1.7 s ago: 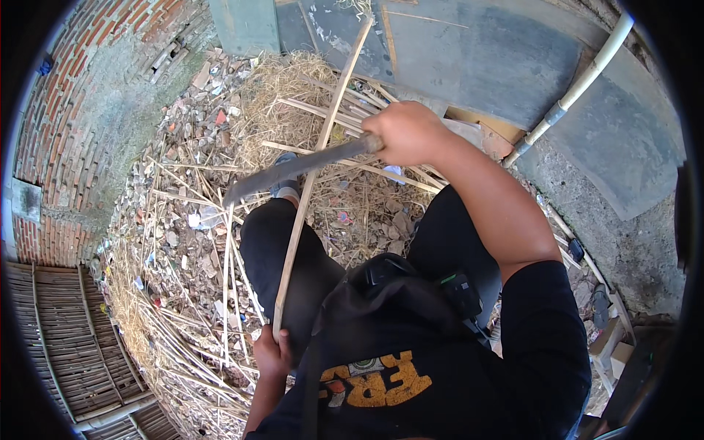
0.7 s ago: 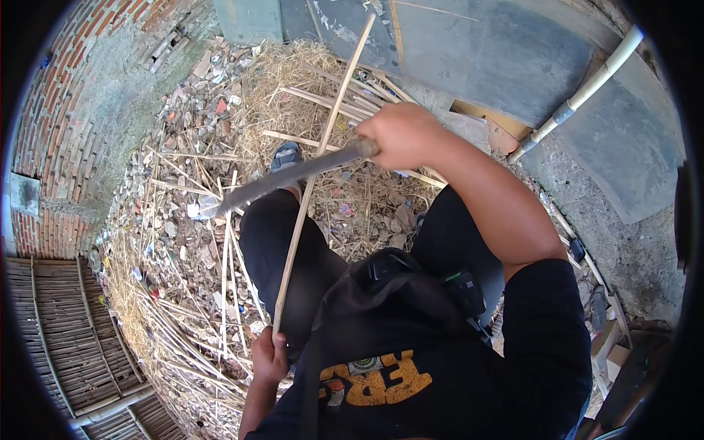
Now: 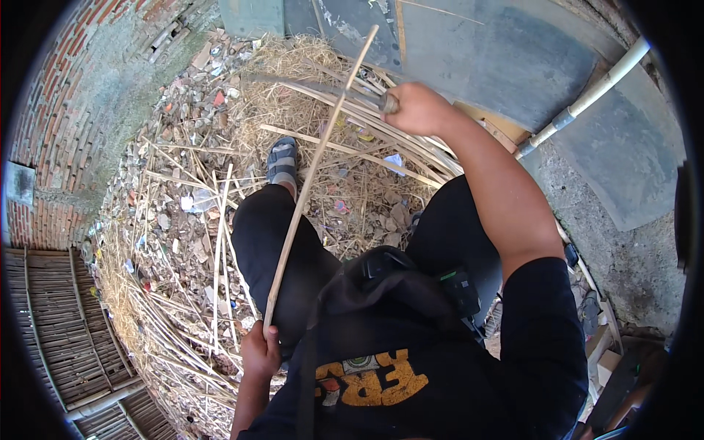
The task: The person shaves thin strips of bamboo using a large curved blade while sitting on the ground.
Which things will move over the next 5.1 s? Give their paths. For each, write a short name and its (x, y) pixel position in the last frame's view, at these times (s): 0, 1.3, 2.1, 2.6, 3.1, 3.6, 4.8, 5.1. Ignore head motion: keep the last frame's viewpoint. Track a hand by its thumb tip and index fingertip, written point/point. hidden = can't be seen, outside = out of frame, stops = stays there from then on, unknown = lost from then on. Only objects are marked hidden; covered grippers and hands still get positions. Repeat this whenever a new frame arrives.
large curved machete: (324, 89) (333, 75) (329, 85) (335, 67) (346, 50) (308, 116) (306, 148) (341, 65)
right hand: (391, 114)/(389, 108) (398, 120)/(394, 117) (403, 101)/(399, 96) (403, 102)/(400, 96) (400, 95)/(395, 81) (390, 103)/(379, 92) (382, 126)/(383, 119) (399, 97)/(404, 88)

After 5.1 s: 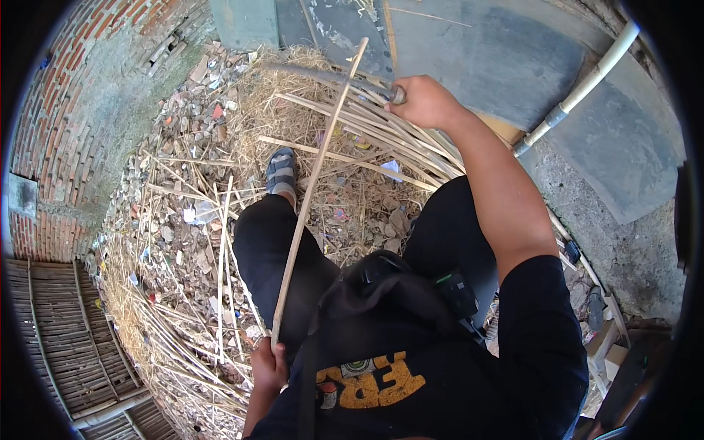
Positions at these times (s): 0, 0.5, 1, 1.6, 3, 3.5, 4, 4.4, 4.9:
large curved machete: (332, 77) (357, 65) (367, 52) (321, 82) (322, 99) (309, 92) (325, 64) (298, 177) (295, 169)
long pale bamboo strip: (311, 185) (319, 182) (315, 180) (306, 182) (307, 178) (301, 175) (302, 174) (310, 183) (309, 182)
right hand: (391, 106)/(395, 96) (401, 97)/(402, 87) (405, 89)/(405, 82) (388, 114)/(385, 105) (385, 130)/(386, 123) (382, 111)/(378, 105) (394, 110)/(386, 101) (378, 145)/(371, 138) (382, 147)/(373, 141)

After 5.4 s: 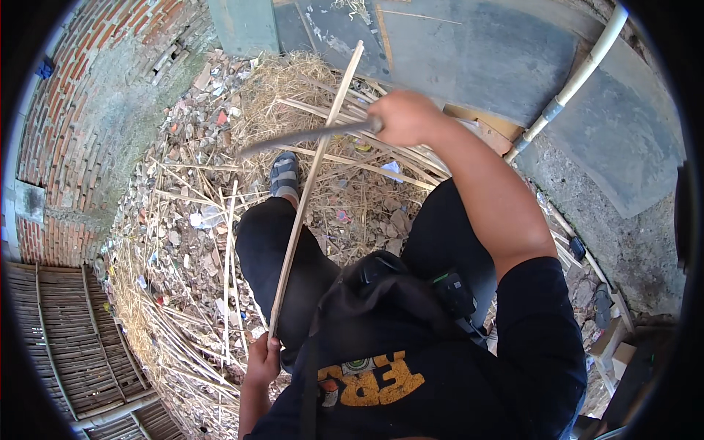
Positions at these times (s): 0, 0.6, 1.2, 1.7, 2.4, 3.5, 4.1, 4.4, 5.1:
large curved machete: (310, 134) (305, 131) (349, 50) (331, 76) (304, 157) (303, 180) (300, 191) (327, 89) (306, 143)
long pale bamboo strip: (309, 185) (303, 185) (311, 181) (294, 169) (310, 179) (321, 183) (324, 179) (315, 170) (305, 166)
left hand: (276, 336)/(277, 345) (274, 337)/(282, 348) (271, 333)/(265, 339) (269, 328)/(272, 340) (278, 322)/(276, 334) (282, 319)/(274, 334) stops
right hand: (385, 132)/(379, 123) (384, 136)/(376, 129) (402, 92)/(402, 82) (398, 100)/(394, 88) (379, 148)/(375, 143) (377, 161)/(370, 154) (377, 167)/(369, 161) (388, 123)/(382, 114) (378, 143)/(372, 133)

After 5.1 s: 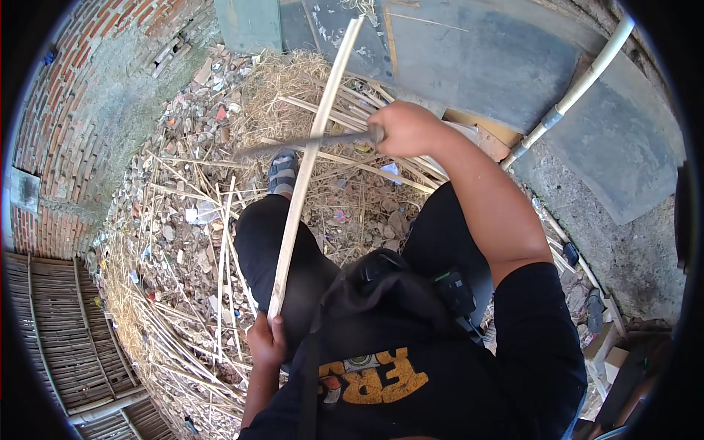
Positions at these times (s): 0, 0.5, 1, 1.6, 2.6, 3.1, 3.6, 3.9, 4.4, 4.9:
large curved machete: (310, 141) (335, 85) (340, 94) (318, 128) (387, 55) (360, 50) (341, 103) (311, 148) (309, 140) (314, 132)
long pale bamboo strip: (307, 165) (304, 164) (317, 178) (312, 176) (323, 166) (315, 171) (315, 176) (312, 176) (309, 174) (315, 180)
right hand: (382, 144)/(375, 134) (394, 119)/(390, 109) (403, 125)/(400, 115) (390, 138)/(387, 128) (416, 93)/(414, 81) (403, 105)/(403, 91) (396, 125)/(395, 120) (387, 148)/(384, 140) (385, 142)/(379, 134) (387, 142)/(378, 132)

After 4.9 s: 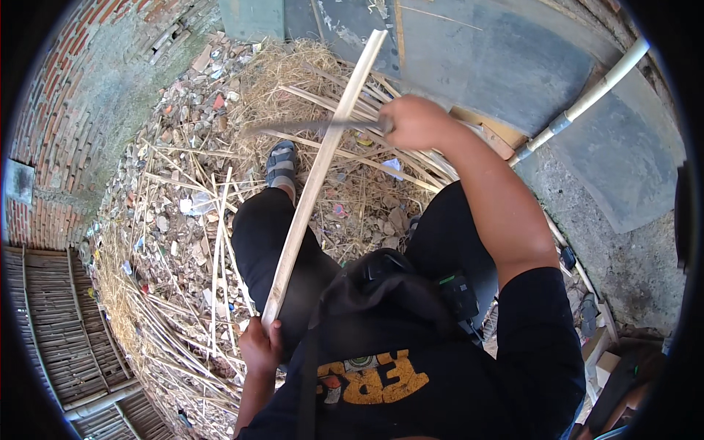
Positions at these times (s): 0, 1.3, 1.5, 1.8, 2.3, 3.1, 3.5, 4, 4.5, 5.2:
large curved machete: (319, 124) (310, 152) (361, 65) (313, 164) (310, 165) (363, 47) (310, 141) (313, 146) (316, 136) (352, 86)
right hand: (395, 138)/(386, 127) (390, 150)/(384, 140) (404, 108)/(403, 100) (397, 153)/(390, 143) (393, 148)/(385, 139) (408, 96)/(408, 87) (396, 135)/(389, 126) (399, 136)/(391, 126) (400, 130)/(396, 124) (406, 113)/(402, 104)

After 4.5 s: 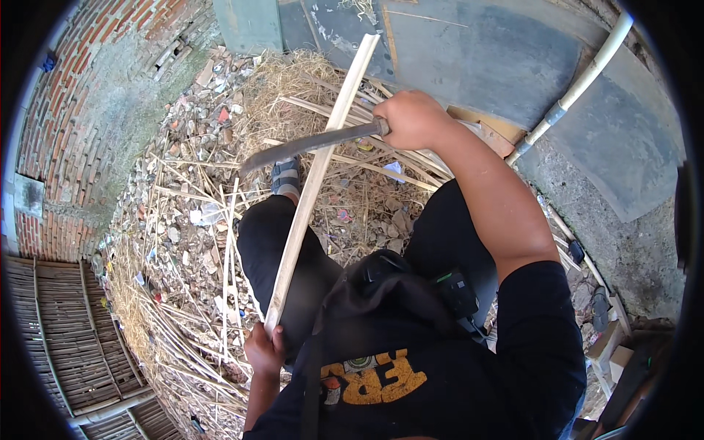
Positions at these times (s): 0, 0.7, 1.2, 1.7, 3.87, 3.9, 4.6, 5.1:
large curved machete: (313, 142) (346, 92) (322, 126) (329, 97) (328, 95) (325, 101) (309, 170) (305, 167)
right hand: (394, 132)/(390, 126) (399, 115)/(396, 107) (389, 126)/(394, 116) (387, 111)/(398, 103) (389, 124)/(394, 117) (391, 124)/(395, 118) (384, 155)/(383, 142) (379, 154)/(378, 141)

